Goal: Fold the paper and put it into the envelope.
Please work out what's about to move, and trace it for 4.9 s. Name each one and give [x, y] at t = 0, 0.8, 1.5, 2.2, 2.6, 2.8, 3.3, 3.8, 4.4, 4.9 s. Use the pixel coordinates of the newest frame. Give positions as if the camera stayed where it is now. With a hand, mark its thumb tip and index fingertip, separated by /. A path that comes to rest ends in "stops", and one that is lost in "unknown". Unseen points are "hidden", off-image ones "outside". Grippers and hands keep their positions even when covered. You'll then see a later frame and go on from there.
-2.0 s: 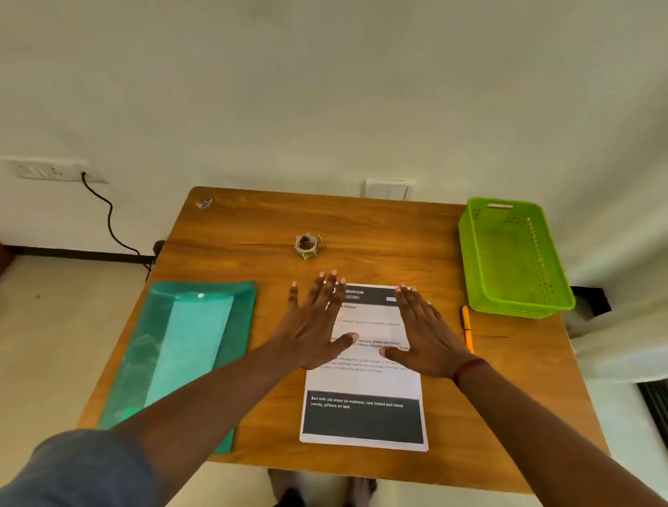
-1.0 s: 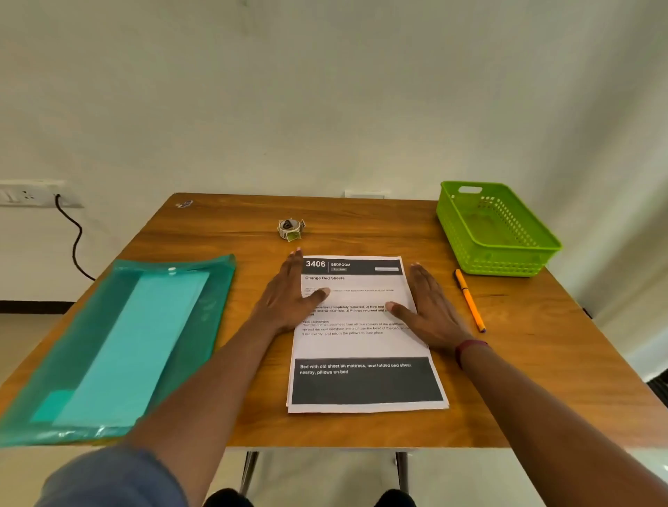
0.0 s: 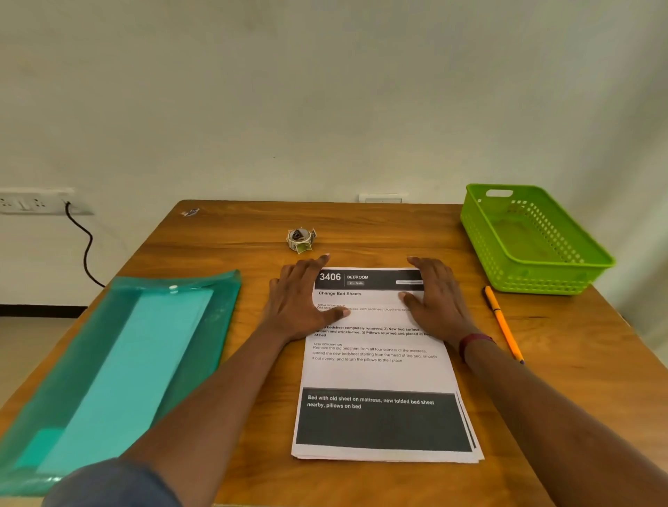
printed white paper sheet (3406 Bedroom): [381, 358] [380, 361] [382, 366] [374, 374] [376, 376] [374, 376] [378, 374] [380, 374] [380, 374] [377, 368]
left hand: [349, 309]/[325, 255] [338, 296]/[321, 256] [324, 306]/[335, 292] [355, 331]/[340, 294] [358, 327]/[338, 289] [353, 324]/[339, 288] [351, 323]/[341, 290] [357, 328]/[338, 292] [345, 322]/[332, 287] [335, 316]/[332, 300]
right hand: [403, 292]/[412, 259] [423, 286]/[415, 278] [400, 312]/[398, 292] [368, 334]/[366, 300] [366, 329]/[363, 299] [366, 330]/[360, 300] [390, 329]/[399, 294] [390, 329]/[397, 296] [410, 323]/[415, 295] [422, 318]/[420, 303]

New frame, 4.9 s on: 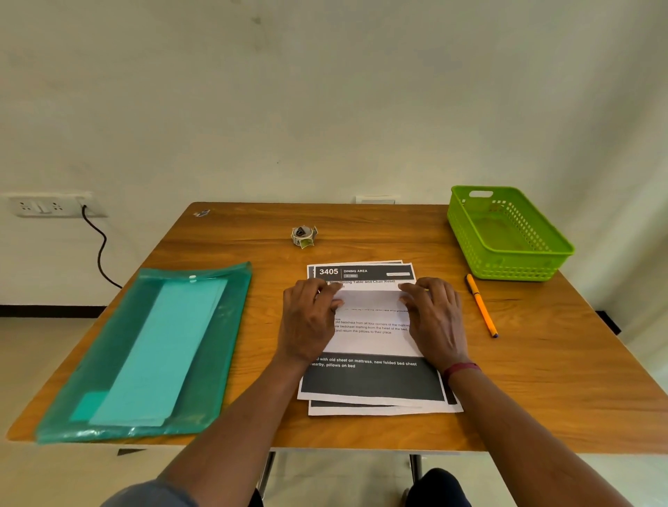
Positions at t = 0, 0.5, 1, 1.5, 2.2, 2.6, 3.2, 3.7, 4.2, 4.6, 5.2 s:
printed white paper sheet (3406 Bedroom): [372, 341] [372, 333] [370, 333] [366, 334] [368, 333] [366, 334] [365, 332] [367, 328] [368, 325] [370, 326] [368, 330]
left hand: [335, 298]/[333, 284] [332, 302]/[333, 296] [336, 322]/[338, 307] [359, 329]/[351, 296] [353, 322]/[332, 292] [356, 325]/[338, 293] [359, 330]/[338, 282] [359, 330]/[341, 290] [338, 312]/[325, 283] [328, 313]/[325, 306] [345, 349]/[340, 312]
right hand: [410, 300]/[408, 286] [411, 303]/[406, 295] [394, 320]/[398, 303] [372, 332]/[379, 295] [381, 325]/[392, 293] [380, 326]/[392, 293] [379, 325]/[391, 295] [376, 327]/[388, 284] [398, 308]/[400, 286] [407, 316]/[403, 308] [385, 345]/[394, 310]

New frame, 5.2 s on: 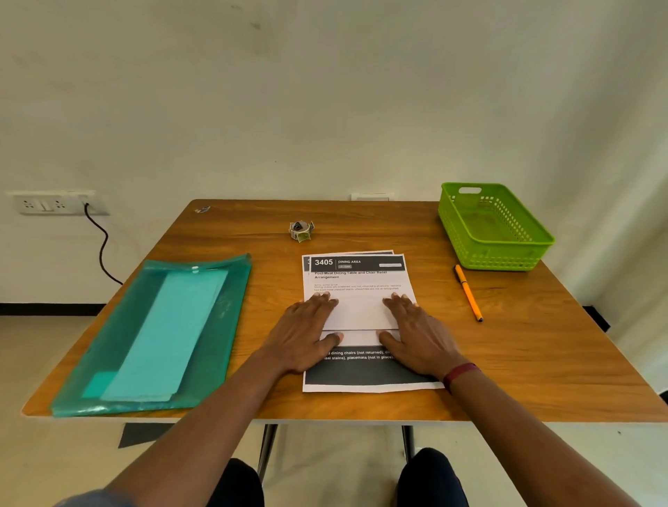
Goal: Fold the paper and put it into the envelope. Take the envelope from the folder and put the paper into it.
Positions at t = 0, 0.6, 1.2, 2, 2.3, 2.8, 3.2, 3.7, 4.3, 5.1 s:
printed white paper sheet (3406 Bedroom): [361, 314] [354, 312] [358, 312] [350, 302] stops
white envelope: hidden hidden hidden hidden hidden hidden hidden [185, 342] [184, 321] [157, 255]
left hand: [340, 333]/[336, 299] [351, 324]/[347, 292] [350, 323]/[333, 289] [291, 306]/[273, 273] [220, 290]/[199, 264] [133, 306]/[111, 298] [124, 307]/[113, 291] [128, 308]/[113, 292] [132, 305]/[115, 291] [121, 304]/[113, 286]
right hand: [378, 328]/[386, 298] [356, 327]/[359, 295] [375, 322]/[390, 292] [359, 318]/[350, 291] [309, 301]/[303, 287] [186, 307]/[186, 288] [199, 266]/[202, 268] [202, 268]/[198, 267] [192, 250]/[190, 254] [166, 183]/[148, 177]

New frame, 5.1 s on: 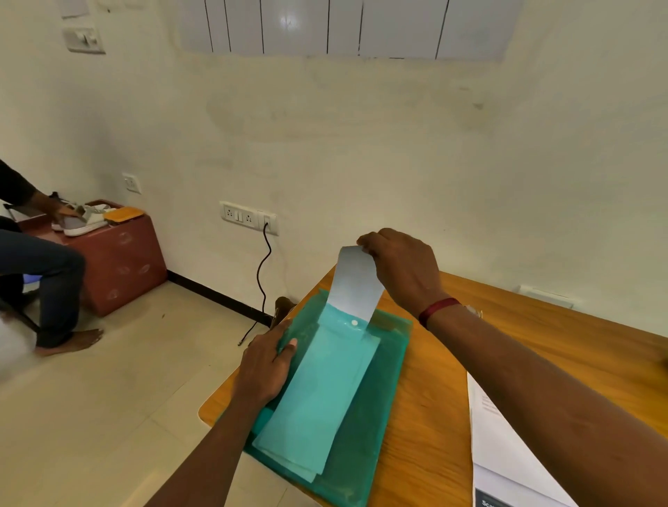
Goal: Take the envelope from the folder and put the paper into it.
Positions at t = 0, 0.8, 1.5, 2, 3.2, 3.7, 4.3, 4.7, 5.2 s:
white envelope: [347, 312] [357, 323] [431, 365] [476, 402] [490, 425] [486, 408] [479, 410] [494, 419] [429, 379]
left hand: [291, 338]/[288, 317] [286, 332]/[282, 312] [413, 401]/[394, 325] [482, 429]/[498, 416] [516, 420]/[530, 371] [537, 480]/[554, 378] [520, 479]/[535, 387] [479, 455]/[488, 378] [418, 414]/[424, 353]
right hand: [378, 247]/[363, 237] [424, 315]/[427, 312] [506, 391]/[508, 383] [578, 440]/[582, 429] [618, 466]/[591, 450] [595, 442]/[576, 417] [569, 440]/[565, 427] [588, 470]/[582, 459] [583, 439]/[583, 435]

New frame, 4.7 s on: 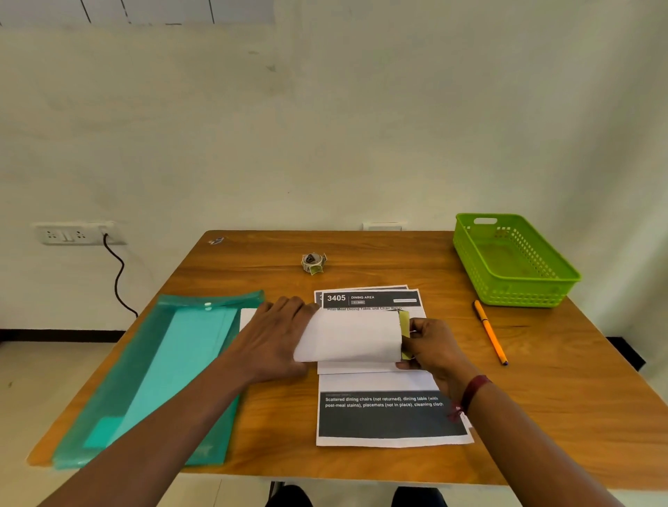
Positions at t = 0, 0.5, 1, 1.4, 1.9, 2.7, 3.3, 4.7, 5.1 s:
printed white paper sheet (3406 Bedroom): [371, 367] [371, 367] [369, 346] [384, 324] [385, 329] [389, 345] [395, 327] hidden hidden
white envelope: [326, 336] [271, 326] [244, 327] [252, 324] [268, 324] [289, 340] [293, 335] [342, 331] [351, 333]
left hand: [316, 368]/[314, 306] [265, 358]/[263, 306] [235, 362]/[232, 306] [242, 358]/[240, 303] [258, 358]/[257, 299] [282, 373]/[281, 309] [294, 369]/[282, 309] [344, 362]/[332, 298] [359, 361]/[343, 298]
right hand: [393, 342]/[389, 337] [386, 323]/[388, 320] [370, 356]/[375, 320] [419, 310]/[410, 305] [414, 310]/[405, 307] [392, 311]/[379, 310] [437, 327]/[447, 313] [432, 327]/[413, 325] [434, 328]/[414, 332]

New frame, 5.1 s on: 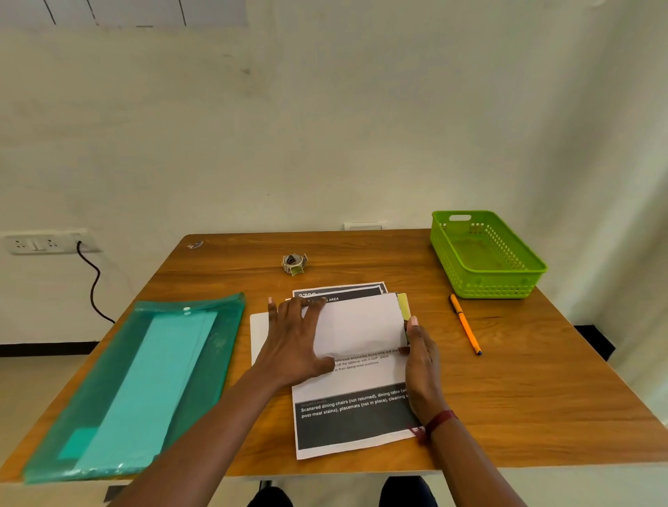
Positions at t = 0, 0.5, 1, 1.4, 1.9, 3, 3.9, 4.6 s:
white envelope: [330, 330] [324, 327] [332, 309] [335, 300] [360, 320] [349, 310] [344, 284] [360, 311]
left hand: [338, 357]/[321, 296] [334, 356]/[315, 295] [344, 341]/[312, 280] [333, 269]/[318, 253] [340, 228]/[341, 227] [331, 236]/[333, 238] [300, 229]/[302, 229] [292, 297]/[285, 301]
right hand: [410, 322]/[391, 327] [414, 317]/[397, 316] [389, 296]/[408, 280] [384, 253]/[383, 232] [371, 249]/[361, 222] [372, 233]/[383, 223] [359, 303]/[359, 294] [378, 327]/[362, 307]

